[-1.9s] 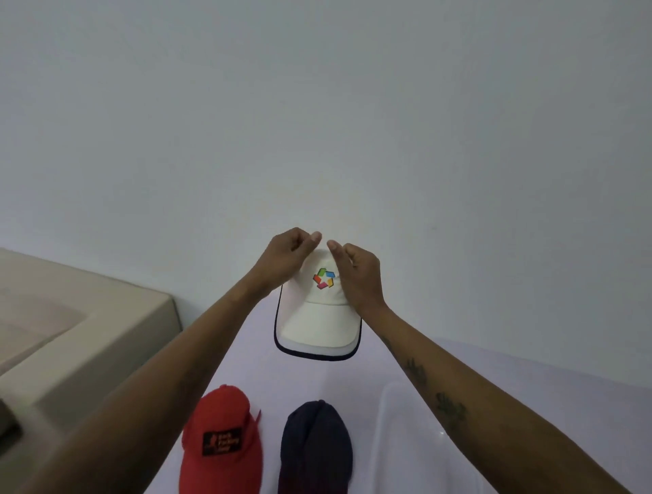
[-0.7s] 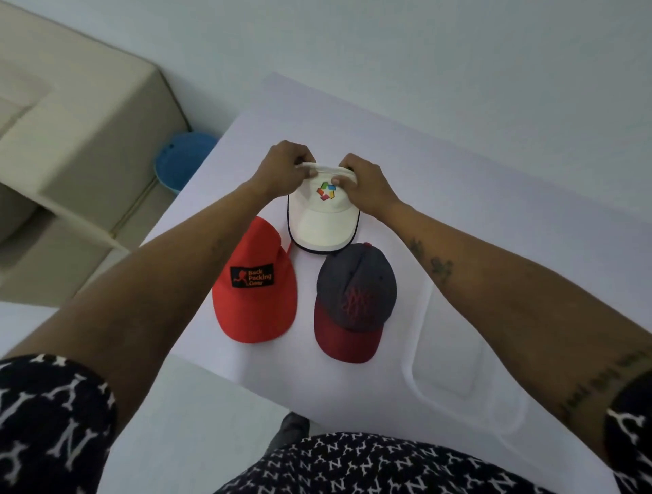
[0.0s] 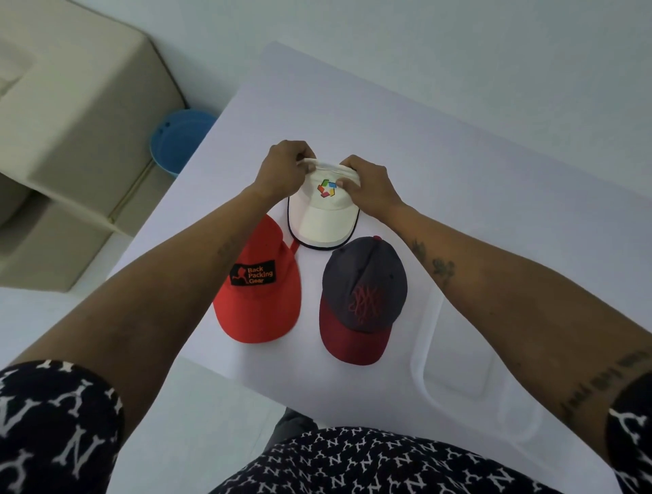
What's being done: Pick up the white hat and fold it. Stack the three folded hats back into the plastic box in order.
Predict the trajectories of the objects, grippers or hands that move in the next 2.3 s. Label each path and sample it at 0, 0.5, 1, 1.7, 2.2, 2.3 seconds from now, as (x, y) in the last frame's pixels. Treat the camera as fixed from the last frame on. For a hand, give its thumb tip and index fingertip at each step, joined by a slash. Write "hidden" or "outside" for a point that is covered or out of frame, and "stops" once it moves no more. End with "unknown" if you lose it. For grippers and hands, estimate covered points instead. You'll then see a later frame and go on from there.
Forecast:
navy cap with maroon brim: (363, 300) (363, 300) (363, 300) (362, 303) (359, 314) (357, 316)
left hand: (308, 163)/(310, 162) (308, 165)/(306, 158) (332, 207)/(330, 196) (344, 270)/(335, 251) (335, 282)/(331, 258) (331, 282)/(329, 259)
right hand: (337, 179)/(340, 173) (337, 180)/(342, 171) (371, 197)/(379, 180) (395, 268)/(397, 269) (393, 283)/(393, 276) (392, 286)/(395, 275)

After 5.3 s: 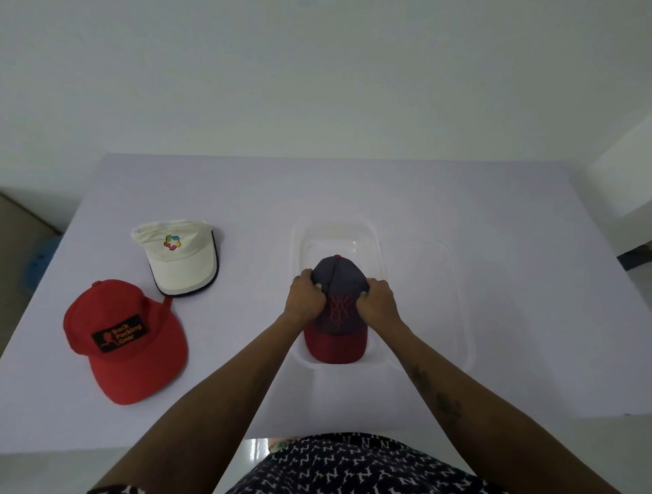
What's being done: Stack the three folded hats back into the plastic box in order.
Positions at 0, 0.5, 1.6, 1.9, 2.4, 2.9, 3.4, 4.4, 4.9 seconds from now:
red cap with black patch: (122, 336) (122, 336) (124, 337) (130, 339) (159, 287) (325, 241) (352, 232) (341, 200) (329, 235)
left hand: (315, 286)/(315, 279) (266, 269)/(258, 254) (80, 322)/(74, 315) (79, 322)/(80, 321) (108, 255)/(110, 256) (296, 193)/(298, 193) (314, 190)/(314, 186) (326, 265)/(333, 261) (322, 272)/(327, 267)
right hand: (366, 296)/(363, 292) (303, 254)/(303, 240) (117, 306)/(130, 295) (126, 304)/(136, 299) (153, 249)/(169, 241) (337, 214)/(347, 201) (364, 206)/(364, 189) (349, 177)/(348, 163) (338, 222)/(333, 208)

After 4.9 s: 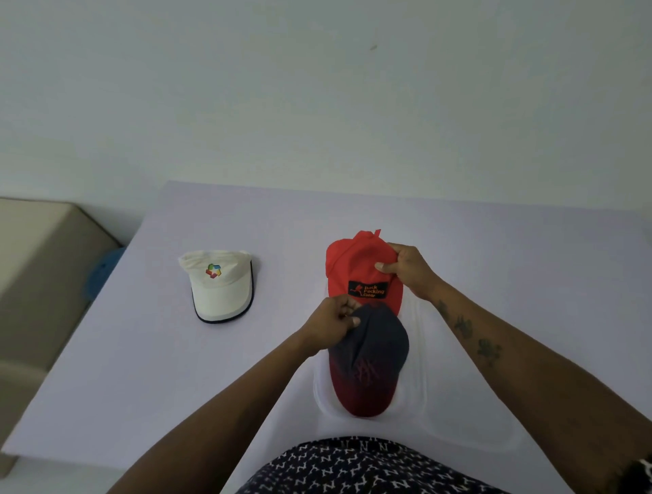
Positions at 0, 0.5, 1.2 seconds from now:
right hand: (374, 267)/(370, 252) (373, 286)/(370, 273) (378, 297)/(373, 287)

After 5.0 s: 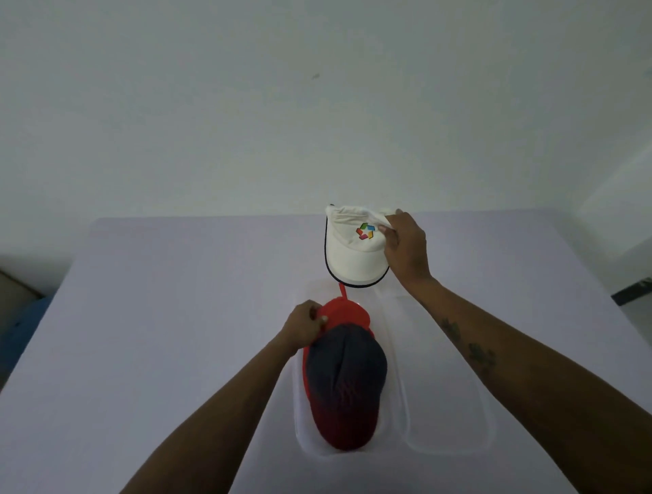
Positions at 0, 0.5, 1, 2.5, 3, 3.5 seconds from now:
white cap with colorful logo: (358, 244) (331, 263) (328, 289) (331, 308) (335, 317) (336, 311)
red cap with black patch: (342, 314) (340, 314) (340, 319) (341, 329) stops
left hand: (325, 317)/(323, 314) (323, 321)/(326, 323) (324, 321)/(330, 323) (309, 298)/(310, 295) (309, 309)/(316, 300) (319, 306)/(323, 283)
right hand: (389, 226)/(385, 219) (350, 255)/(349, 239) (348, 292)/(349, 278) (347, 296)/(347, 294) (348, 298)/(348, 302) (349, 293)/(345, 296)

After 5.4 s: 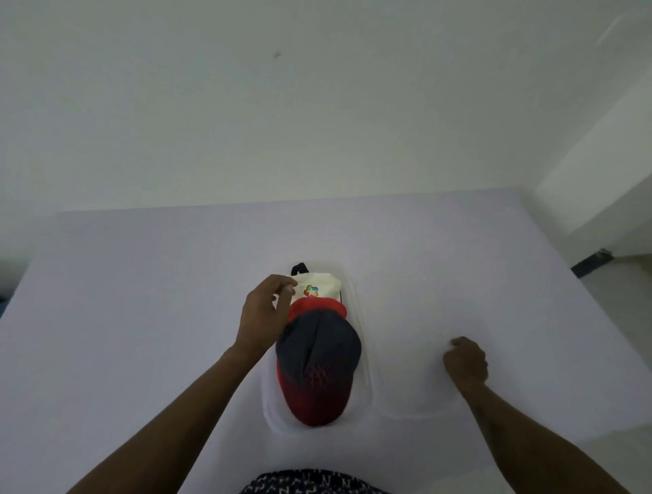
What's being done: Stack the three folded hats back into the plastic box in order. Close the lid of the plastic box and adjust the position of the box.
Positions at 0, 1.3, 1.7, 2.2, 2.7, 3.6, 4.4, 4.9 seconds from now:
white cap with colorful logo: (317, 288) (317, 288) (317, 288) (317, 288) (317, 288) (317, 288) (300, 252) (292, 210)
navy cap with maroon brim: (318, 367) (318, 367) (318, 367) (318, 367) (318, 367) (318, 367) (307, 321) (298, 268)
red cap with black patch: (318, 306) (318, 306) (318, 306) (318, 306) (318, 306) (318, 306) (302, 267) (295, 222)
clear plastic box: (318, 348) (318, 348) (318, 348) (318, 348) (318, 348) (314, 344) (306, 308) (297, 258)
clear plastic lid: (413, 344) (308, 330) (316, 342) (314, 340) (313, 337) (314, 340) (306, 305) (297, 256)
left hand: (285, 287)/(294, 286) (280, 290)/(249, 270) (285, 306)/(256, 293) (283, 304)/(263, 299) (279, 303)/(262, 305) (283, 309)/(263, 313) (273, 274)/(259, 281) (266, 228)/(254, 235)
right hand: (453, 357)/(451, 344) (343, 292)/(359, 273) (343, 310)/(353, 302) (345, 307)/(356, 295) (343, 302)/(355, 289) (346, 309)/(358, 295) (335, 274)/(348, 261) (324, 228)/(335, 220)

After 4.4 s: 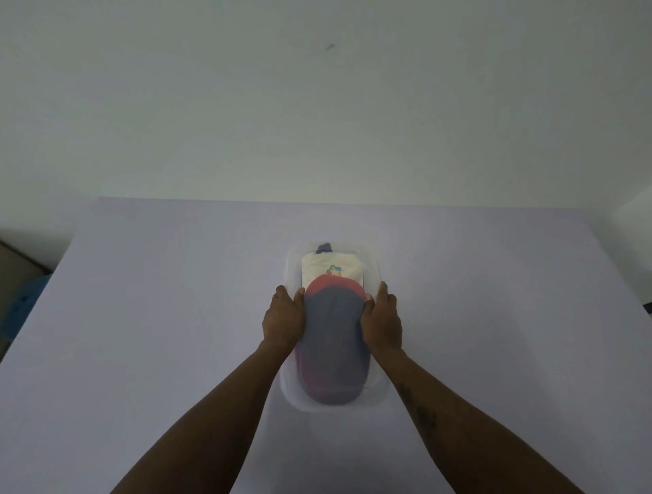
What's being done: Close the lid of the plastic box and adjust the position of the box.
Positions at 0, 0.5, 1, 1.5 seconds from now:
white cap with colorful logo: (332, 266) (328, 218) (329, 199) (328, 199)
navy cap with maroon brim: (333, 343) (328, 282) (328, 260) (328, 261)
red cap with black patch: (333, 282) (329, 231) (330, 212) (330, 213)
clear plastic box: (333, 329) (328, 271) (329, 249) (330, 250)
clear plastic lid: (333, 325) (328, 268) (329, 247) (330, 248)
left hand: (301, 289)/(286, 293) (299, 235)/(285, 241) (300, 214)/(290, 222) (301, 211)/(283, 217)
right hand: (369, 296)/(384, 281) (360, 241)/(373, 231) (361, 222)/(372, 214) (358, 218)/(376, 209)

